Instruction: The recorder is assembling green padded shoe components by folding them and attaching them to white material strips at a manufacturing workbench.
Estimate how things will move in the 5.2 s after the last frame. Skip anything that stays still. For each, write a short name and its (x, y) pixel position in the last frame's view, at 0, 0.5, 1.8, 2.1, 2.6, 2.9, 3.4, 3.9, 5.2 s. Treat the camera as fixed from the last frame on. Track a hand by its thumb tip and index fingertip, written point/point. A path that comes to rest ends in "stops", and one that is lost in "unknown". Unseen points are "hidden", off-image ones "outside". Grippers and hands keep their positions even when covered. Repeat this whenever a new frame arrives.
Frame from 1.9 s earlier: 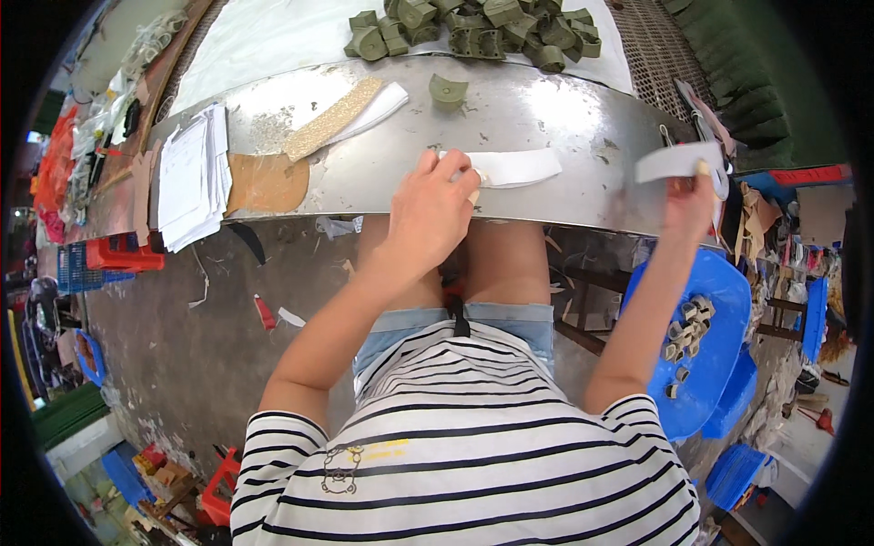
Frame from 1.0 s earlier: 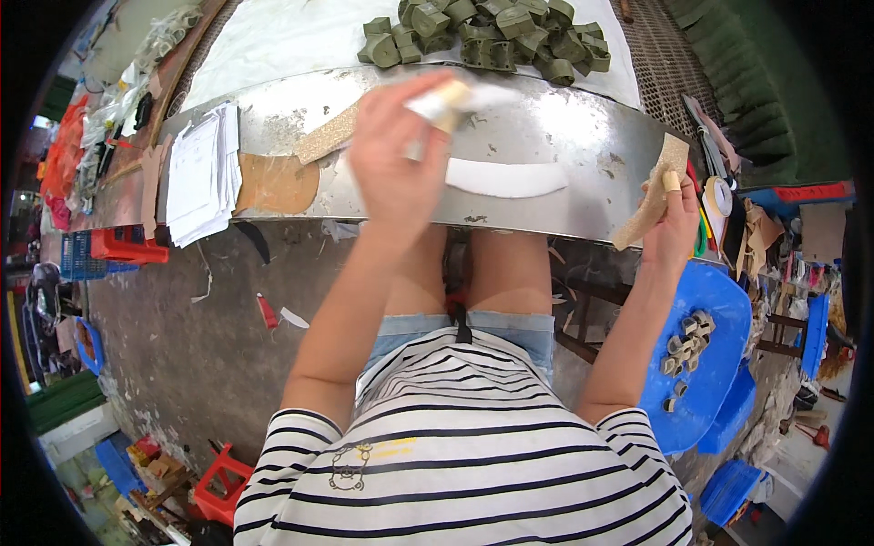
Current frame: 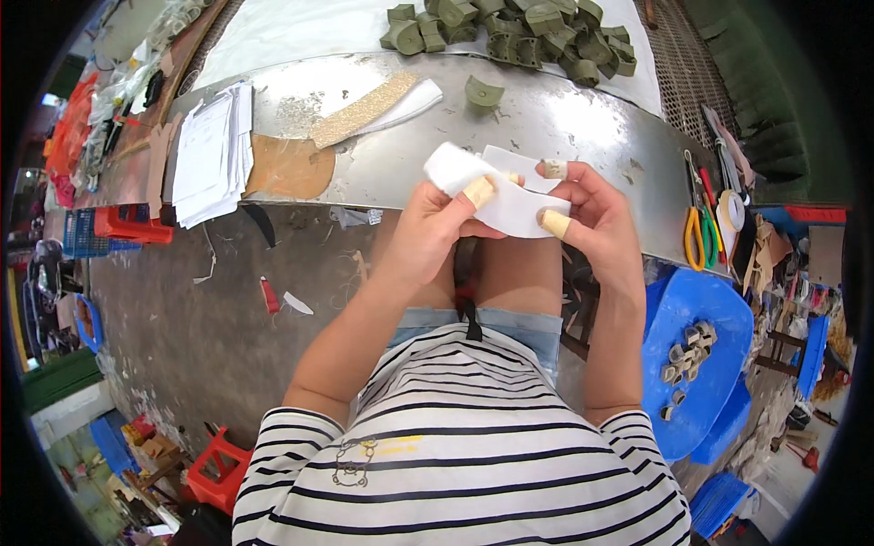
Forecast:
green plastic heel block: (483, 94) (482, 108) (553, 191) (547, 183) (562, 184) (556, 186) (517, 178) (519, 162) (530, 181)
white-backed gold glitter strip: (462, 173) (390, 150) (504, 158) (536, 158) (543, 161) (529, 175) (490, 173) (488, 173) (530, 177)
white-backed gold glitter strip: (522, 213) (590, 204) stops
left hand: (468, 172)/(494, 162) (370, 149)/(395, 126) (463, 164)/(489, 141) (480, 174)/(497, 142) (522, 200)/(525, 177) (530, 198)/(518, 140) (495, 200)/(493, 138) (520, 192)/(481, 122) (513, 221)/(525, 148)
right hand: (552, 206)/(543, 174) (502, 114)/(515, 86) (560, 222)/(592, 202) (563, 232)/(587, 201) (553, 220)/(597, 197) (546, 218)/(588, 187) (568, 208)/(550, 181) (555, 222)/(556, 207) (547, 215)/(560, 203)

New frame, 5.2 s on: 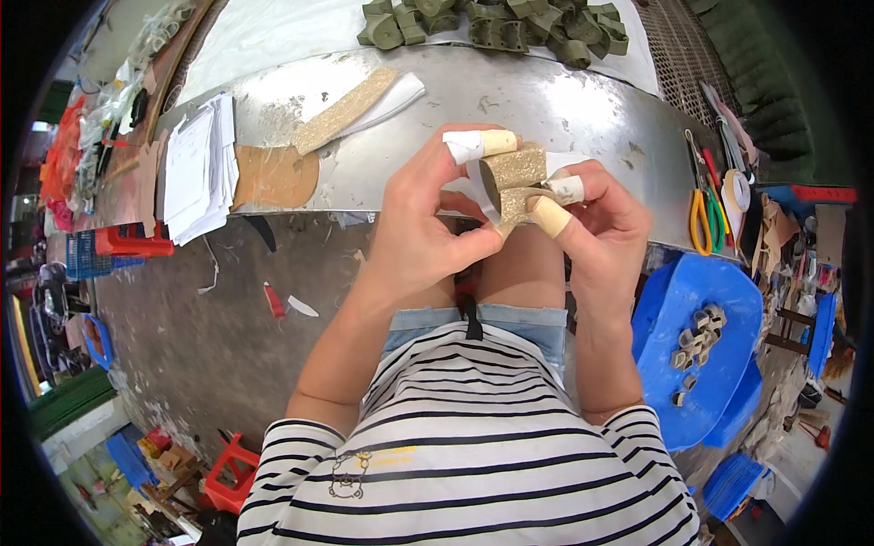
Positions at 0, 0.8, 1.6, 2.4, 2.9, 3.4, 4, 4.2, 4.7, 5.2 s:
green plastic heel block: (512, 177) (511, 176) (515, 177) (510, 165) (512, 187) (509, 195) (502, 185) (499, 184) (500, 180) (499, 172)
white-backed gold glitter strip: (516, 171) (499, 172) (484, 177) (483, 166) (493, 198) (483, 197) (481, 183) (482, 185) (484, 183) (479, 173)
left hand: (501, 219)/(508, 140) (481, 186)/(496, 136) (488, 214)/(479, 132) (508, 207)/(481, 124) (455, 167)/(506, 160) (464, 171)/(513, 181) (459, 158)/(503, 175) (459, 161)/(502, 172) (454, 165)/(498, 164) (459, 158)/(500, 160)
right hand: (538, 210)/(551, 197) (529, 201)/(541, 157) (518, 184)/(514, 140) (511, 188)/(520, 125) (499, 240)/(517, 132) (524, 202)/(526, 159) (523, 186)/(515, 149) (517, 189)/(512, 144) (502, 192)/(502, 137) (519, 180)/(507, 134)

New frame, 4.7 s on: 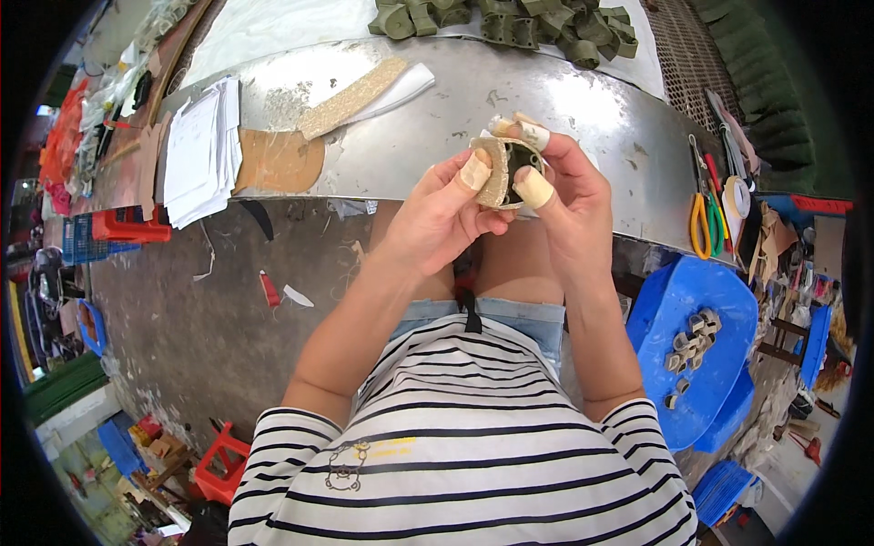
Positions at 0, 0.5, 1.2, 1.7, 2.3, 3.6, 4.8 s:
green plastic heel block: (509, 172) (508, 163) (520, 158) (529, 142) (543, 132) (534, 171) hidden
white-backed gold glitter strip: (493, 173) (489, 163) (530, 155) (530, 172) (539, 167) (515, 176) hidden
left hand: (464, 154)/(507, 156) (469, 148)/(509, 152) (506, 155)/(506, 119) (519, 164)/(507, 117) (522, 158)/(507, 111) (509, 203)/(512, 139) (510, 197)/(514, 176)
right hand: (512, 183)/(513, 130) (529, 172)/(518, 127) (524, 170)/(530, 126) (535, 159)/(543, 122) (555, 151)/(555, 123) (564, 154)/(532, 142) (699, 268)/(715, 252)

